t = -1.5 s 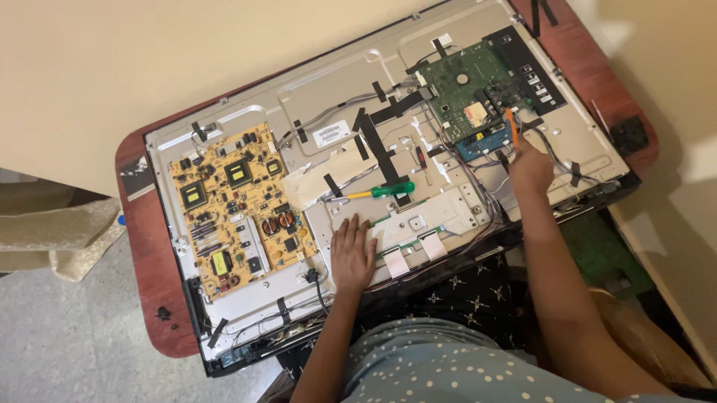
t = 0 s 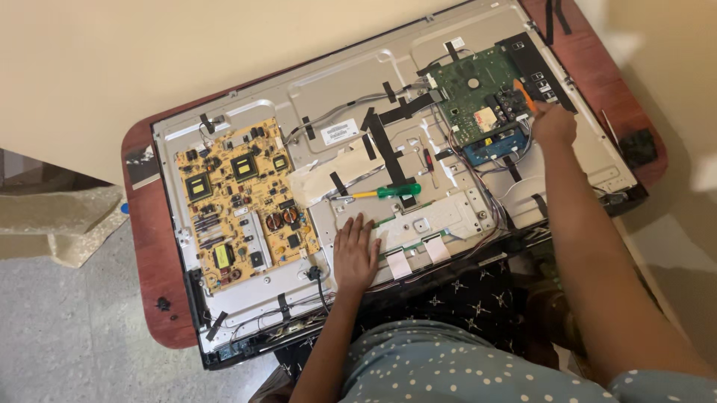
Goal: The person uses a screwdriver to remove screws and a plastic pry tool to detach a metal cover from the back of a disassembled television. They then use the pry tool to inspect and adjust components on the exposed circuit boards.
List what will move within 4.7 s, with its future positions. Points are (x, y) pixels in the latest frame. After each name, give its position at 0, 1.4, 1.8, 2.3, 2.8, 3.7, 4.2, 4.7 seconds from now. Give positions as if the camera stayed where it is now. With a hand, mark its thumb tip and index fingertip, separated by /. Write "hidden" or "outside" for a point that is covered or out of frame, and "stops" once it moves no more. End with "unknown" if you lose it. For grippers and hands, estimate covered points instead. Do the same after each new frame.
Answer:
orange toothbrush: (529, 101) (460, 99) (454, 80) (448, 88) (443, 101) (440, 115) (433, 119) (429, 113)
right hand: (541, 112)/(538, 102) (481, 110)/(475, 97) (465, 89)/(457, 81) (463, 102)/(455, 89) (459, 117)/(448, 103) (447, 134)/(436, 114) (437, 135)/(431, 126) (442, 135)/(432, 114)

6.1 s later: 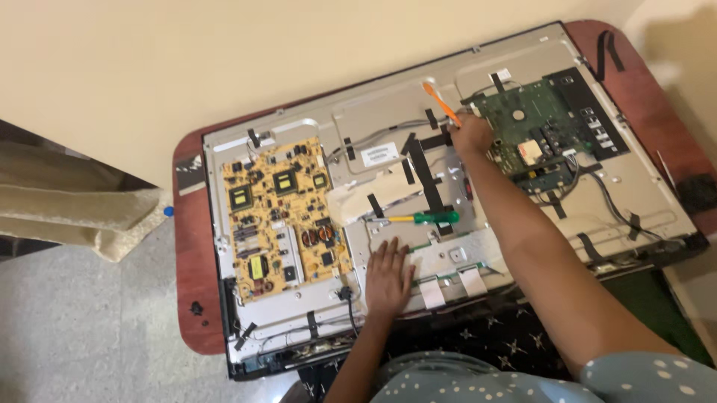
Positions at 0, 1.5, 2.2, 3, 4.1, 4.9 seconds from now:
orange toothbrush: (446, 109) (667, 176) (463, 166) (460, 179) (512, 118) (504, 101)
right hand: (449, 128)/(455, 121) (657, 177)/(657, 169) (479, 164)/(474, 157) (480, 181)/(472, 174) (518, 135)/(512, 124) (521, 113)/(508, 100)

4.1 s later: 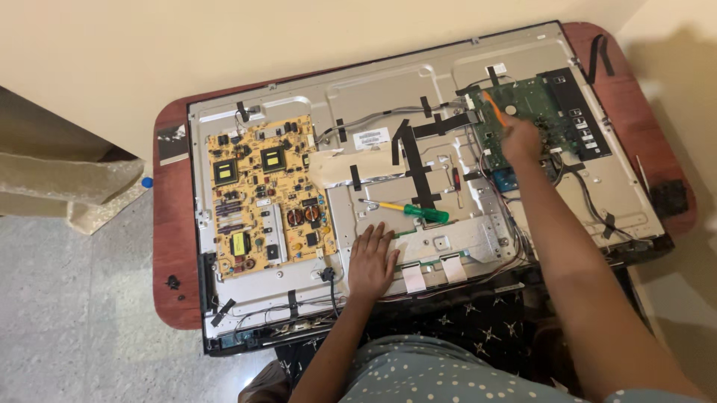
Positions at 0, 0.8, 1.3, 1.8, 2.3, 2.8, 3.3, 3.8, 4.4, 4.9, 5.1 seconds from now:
orange toothbrush: (499, 113) (492, 96) (520, 99) (556, 97) (563, 111) (565, 113) (583, 103) (573, 83) (599, 99) (599, 114) (590, 119)
right hand: (504, 130)/(499, 119) (508, 109)/(497, 95) (543, 117)/(529, 105) (561, 108)/(557, 96) (569, 135)/(568, 117) (567, 139)/(570, 118) (585, 110)/(584, 98) (566, 91)/(569, 76) (588, 116)/(591, 92) (598, 128)/(593, 108) (594, 133)/(590, 115)

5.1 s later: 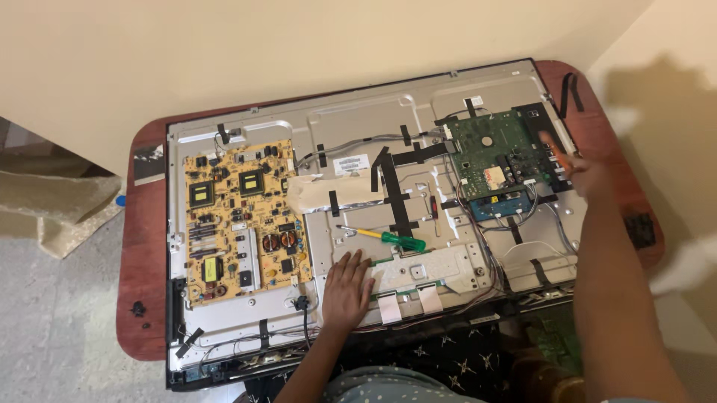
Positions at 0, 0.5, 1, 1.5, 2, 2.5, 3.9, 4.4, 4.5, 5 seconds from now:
orange toothbrush: (559, 156) (554, 158) (573, 168) (560, 176) (571, 185) (580, 197) (591, 206) (584, 215) (563, 220) (545, 219)
right hand: (563, 169)/(559, 152) (559, 173)/(557, 154) (577, 181)/(570, 162) (571, 188)/(567, 172) (578, 201)/(575, 182) (569, 214)/(580, 197) (582, 221)/(591, 201) (581, 231)/(586, 212) (564, 240)/(567, 222) (550, 237)/(553, 217)

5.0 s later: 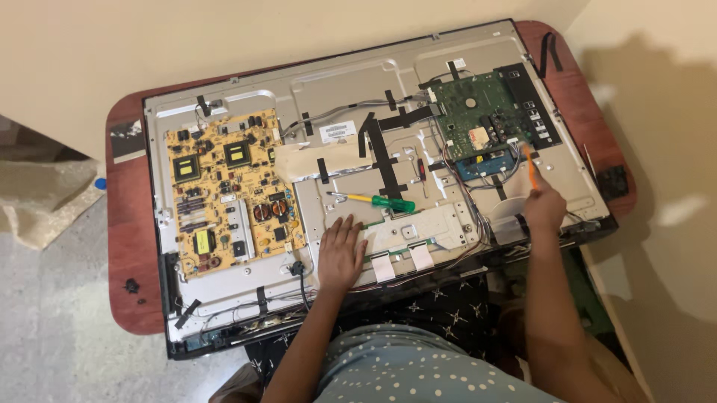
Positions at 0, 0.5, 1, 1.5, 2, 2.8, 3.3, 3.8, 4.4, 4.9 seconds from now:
orange toothbrush: (532, 171) (513, 189) (478, 192) (471, 185) (467, 182) (495, 160) (484, 156) (481, 148) (457, 186) (436, 159)
right hand: (537, 188)/(539, 169) (522, 210)/(517, 192) (496, 216)/(488, 196) (486, 202)/(478, 187) (482, 200)/(473, 180) (486, 158)/(497, 155) (468, 157)/(474, 155) (465, 158)/(472, 155) (472, 207)/(464, 190) (451, 177)/(441, 163)

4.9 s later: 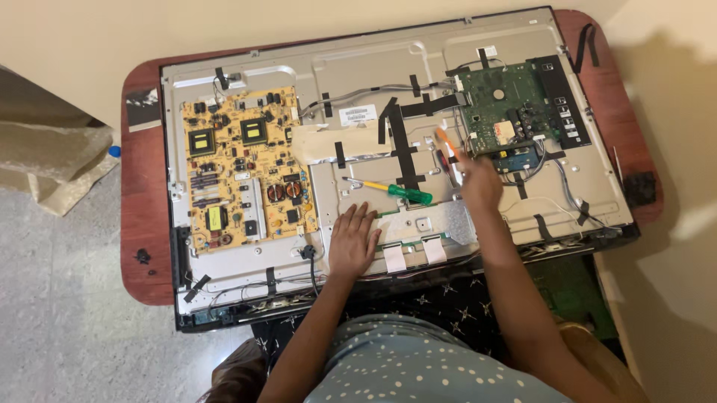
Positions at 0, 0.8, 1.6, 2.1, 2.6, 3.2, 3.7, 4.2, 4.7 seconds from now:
orange toothbrush: (455, 151) (509, 200) (537, 209) (551, 219) (586, 229) (518, 208) (495, 213) (477, 203) (474, 204)
right hand: (469, 171)/(460, 155) (524, 217)/(520, 202) (549, 234)/(549, 212) (561, 236)/(562, 228) (593, 249)/(590, 233) (535, 225)/(530, 209) (519, 231)/(511, 220) (499, 217)/(490, 204) (499, 216)/(491, 204)

